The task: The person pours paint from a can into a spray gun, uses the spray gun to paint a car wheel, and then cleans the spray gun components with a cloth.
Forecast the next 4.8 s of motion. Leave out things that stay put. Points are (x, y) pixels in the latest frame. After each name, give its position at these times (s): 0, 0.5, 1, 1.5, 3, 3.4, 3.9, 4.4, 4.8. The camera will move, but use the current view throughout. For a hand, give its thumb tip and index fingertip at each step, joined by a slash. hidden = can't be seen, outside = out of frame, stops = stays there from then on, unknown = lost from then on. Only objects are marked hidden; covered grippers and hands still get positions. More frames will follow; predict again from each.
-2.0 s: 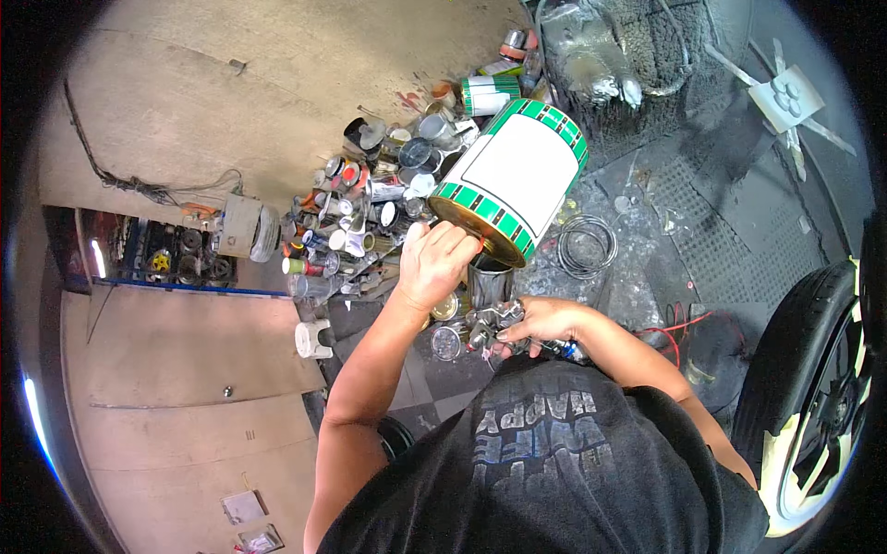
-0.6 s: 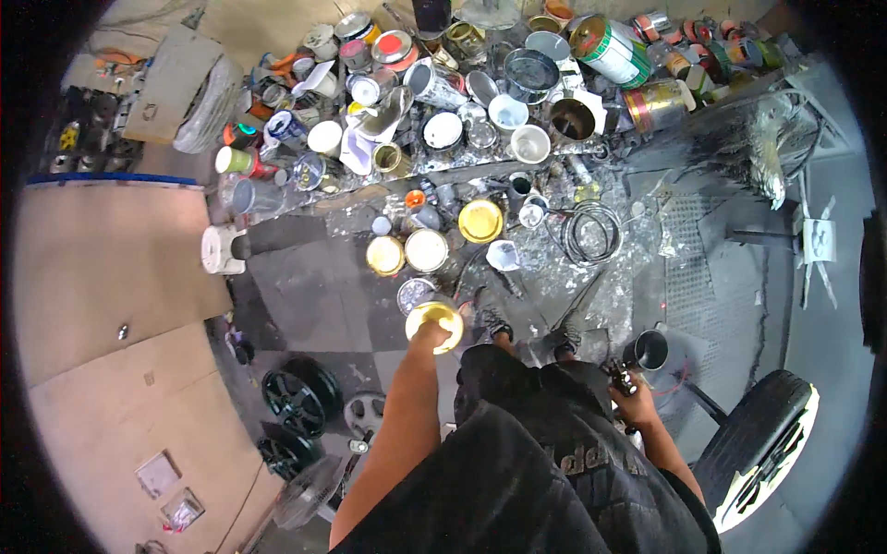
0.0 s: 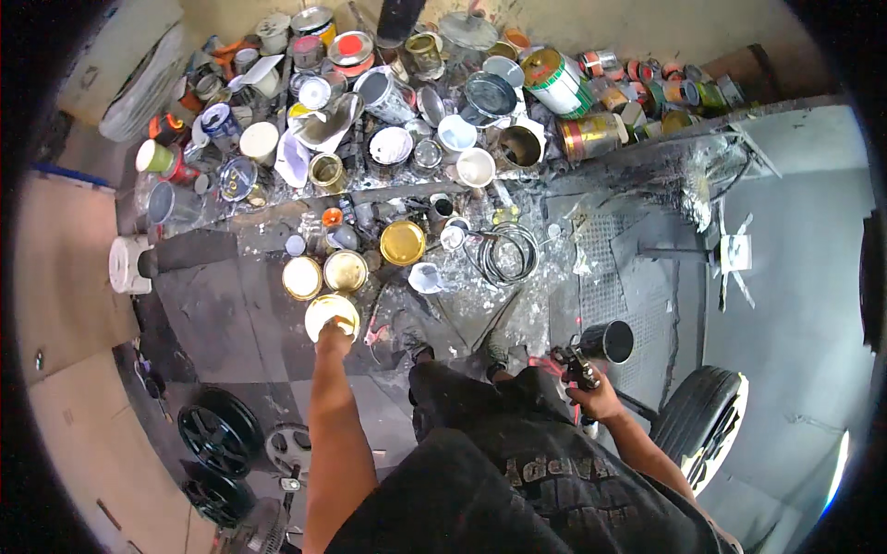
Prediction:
spray gun with metal cup: (585, 363) (601, 289) (631, 282) (716, 290) (710, 293) (635, 306) (621, 307) stops
left hand: (353, 335)/(335, 319) (381, 378)/(370, 370) (490, 383)/(482, 371) (634, 350)/(635, 338) (655, 372)/(651, 368) (602, 337)/(597, 341) (603, 311)/(602, 319) (598, 319)/(603, 324) (604, 322)/(607, 327)
right hand: (569, 393)/(569, 371) (596, 296)/(589, 295) (620, 301)/(622, 285) (709, 295)/(708, 291) (702, 304)/(695, 296) (629, 323)/(625, 319) (621, 327)/(618, 319) stops

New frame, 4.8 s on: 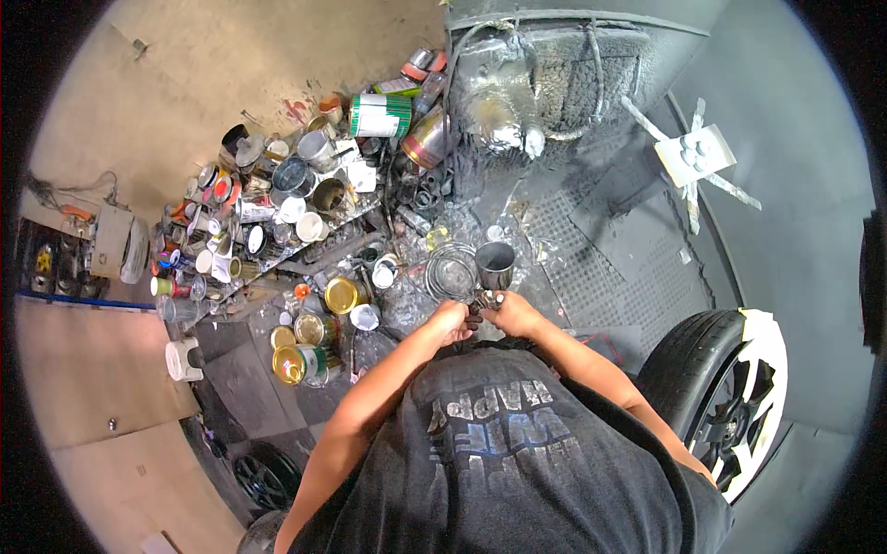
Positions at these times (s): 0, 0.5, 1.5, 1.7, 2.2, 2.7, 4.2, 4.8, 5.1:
spray gun with metal cup: (488, 289) (491, 289) (497, 287) (497, 284) (482, 278) (481, 273) (579, 206) (601, 199) (596, 202)
left hand: (471, 310)/(478, 315) (471, 313)/(481, 314) (479, 309)/(485, 310) (482, 305)/(487, 306) (462, 309)/(468, 309) (457, 300)/(462, 296) (463, 350)/(471, 349) stops
right hand: (484, 314)/(486, 307) (486, 311)/(487, 306) (491, 307)/(492, 301) (492, 309)/(494, 299) (477, 306)/(480, 302) (478, 302)/(481, 296) (568, 227)/(577, 204) (584, 216)/(590, 200) (578, 217)/(584, 203)

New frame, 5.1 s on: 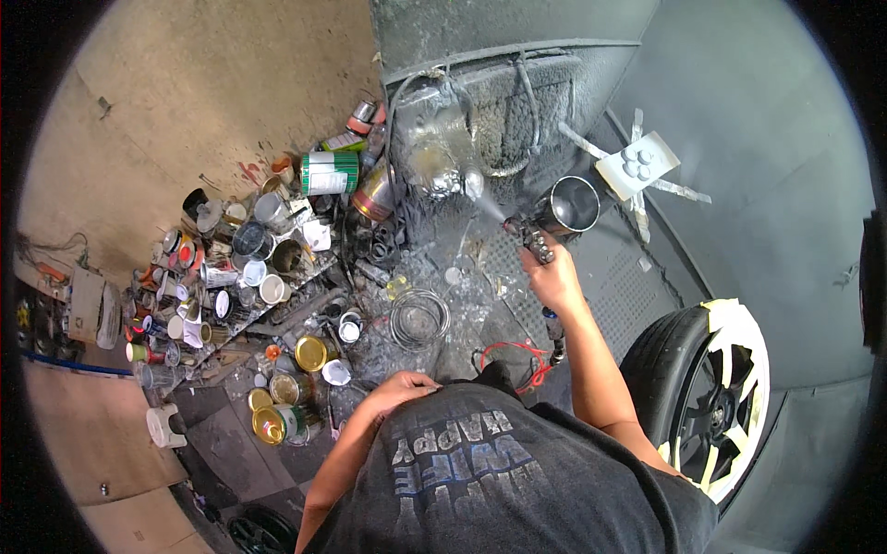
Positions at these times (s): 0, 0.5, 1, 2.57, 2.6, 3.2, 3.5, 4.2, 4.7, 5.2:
spray gun with metal cup: (538, 234) (528, 237) (523, 241) (549, 198) (548, 198) (542, 204) (541, 200) (506, 234) (547, 207) (530, 190)
left hand: (431, 393)/(440, 391) (429, 392)/(439, 390) (430, 391)/(438, 389) (438, 383)/(444, 385) (438, 383)/(443, 386) (439, 385)/(446, 386) (431, 388)/(438, 388) (397, 424)/(402, 417) stops
right hand: (522, 251)/(527, 237) (516, 254)/(523, 236) (510, 260)/(516, 234) (533, 213)/(535, 222) (533, 214)/(536, 224) (524, 220)/(523, 219) (525, 216)/(529, 223) (500, 254)/(501, 230) (527, 225)/(527, 227) (512, 210)/(519, 217)

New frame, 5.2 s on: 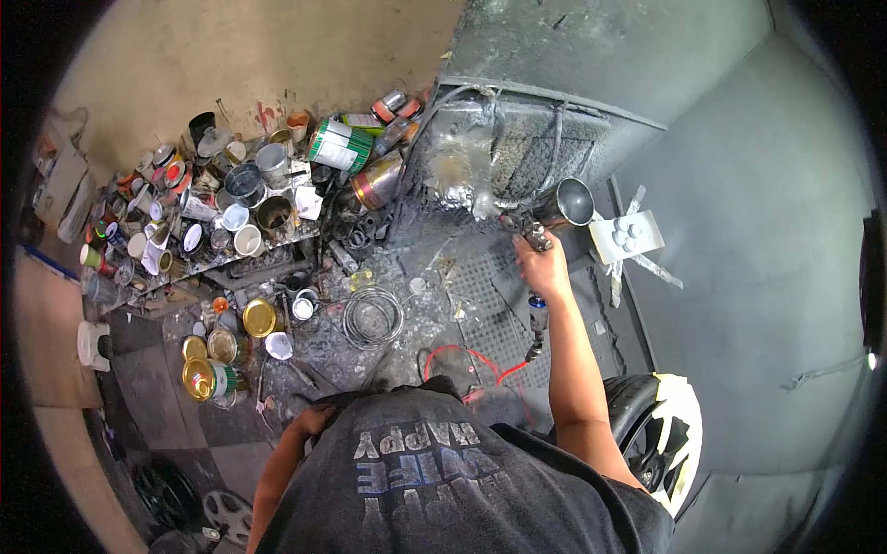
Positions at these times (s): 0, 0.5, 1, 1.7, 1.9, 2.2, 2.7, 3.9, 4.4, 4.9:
spray gun with metal cup: (539, 227) (553, 200) (553, 189) (557, 192) (552, 204) (530, 245) (552, 254) (551, 264) (571, 302) (562, 294)
left hand: (332, 412)/(334, 406) (332, 412)/(333, 407) (333, 415)/(334, 407) (331, 413)/(332, 406) (331, 413)/(332, 407) (330, 412)/(331, 405) (329, 411)/(329, 405) (402, 353)/(403, 347) (551, 322)/(563, 316) (558, 310)/(561, 302)
right hand: (517, 240)/(520, 248) (534, 216)/(535, 215) (536, 199)/(540, 205) (540, 203)/(543, 212) (532, 218)/(534, 226) (511, 262)/(515, 266) (531, 267)/(535, 274) (531, 277)/(531, 289) (536, 332)/(536, 332) (531, 318)/(523, 317)

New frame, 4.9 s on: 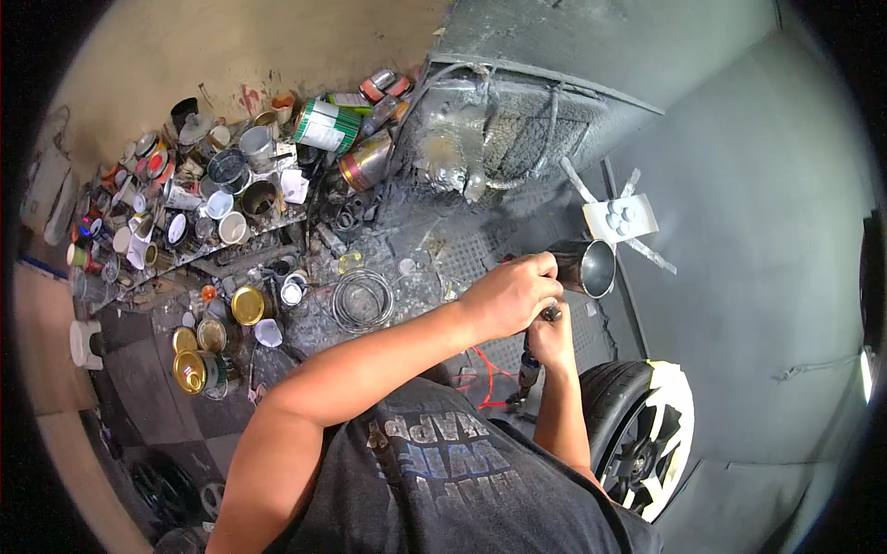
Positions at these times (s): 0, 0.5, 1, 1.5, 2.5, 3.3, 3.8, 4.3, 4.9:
green and white can with gold top: (200, 371) (200, 371) (200, 371) (200, 371) (200, 371) (196, 372) (199, 375) (201, 377) (227, 372)
spray gun with metal cup: (559, 283) (552, 244) (549, 234) (535, 241) (438, 276) (302, 404) (299, 390) (268, 367) (293, 383)
left hand: (555, 300)/(558, 291) (417, 375)/(425, 368) (363, 374)/(384, 377) (371, 376)/(389, 379) (273, 459)/(272, 458) (199, 378)/(199, 369) (202, 380)/(204, 377) (198, 375)/(202, 372) (231, 378)/(226, 367)
right hand: (526, 306)/(518, 305) (531, 254)/(526, 246) (534, 243)/(533, 254) (514, 252)/(516, 243) (421, 287)/(421, 285) (302, 423)/(302, 404) (294, 409)/(302, 397) (264, 385)/(270, 377) (300, 404)/(299, 408)

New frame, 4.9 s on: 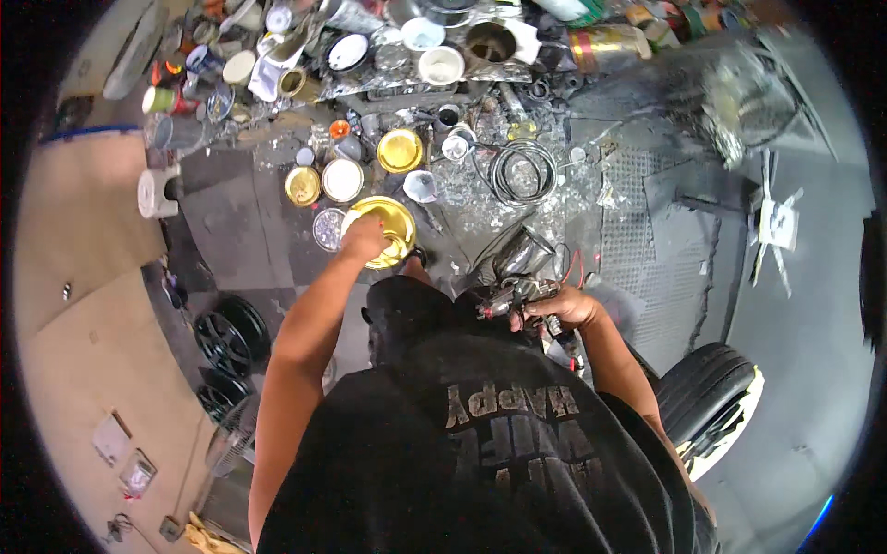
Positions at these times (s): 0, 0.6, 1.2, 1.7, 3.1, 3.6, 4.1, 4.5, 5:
green and white can with gold top: (378, 231) (609, 232) (681, 282) (641, 268) (320, 220) (315, 214) (337, 222) stops
spray gun with metal cup: (518, 284) (541, 310) (560, 333) (533, 330) (596, 247) (570, 215) (627, 220) (620, 239) (603, 230)
left hand: (386, 241)/(379, 226) (582, 241)/(589, 231) (619, 286)/(625, 289) (585, 277)/(586, 276) (323, 238)/(323, 216) (332, 228)/(326, 213) (508, 251)/(505, 239) (592, 236)/(597, 245) (580, 235)/(584, 242)
right hand: (528, 313)/(514, 313) (535, 341)/(527, 334) (551, 356)/(539, 352) (528, 354)/(514, 350) (576, 263)/(585, 253) (557, 248)/(554, 237) (611, 238)/(607, 236) (617, 266)/(615, 257) (600, 255)/(600, 248)

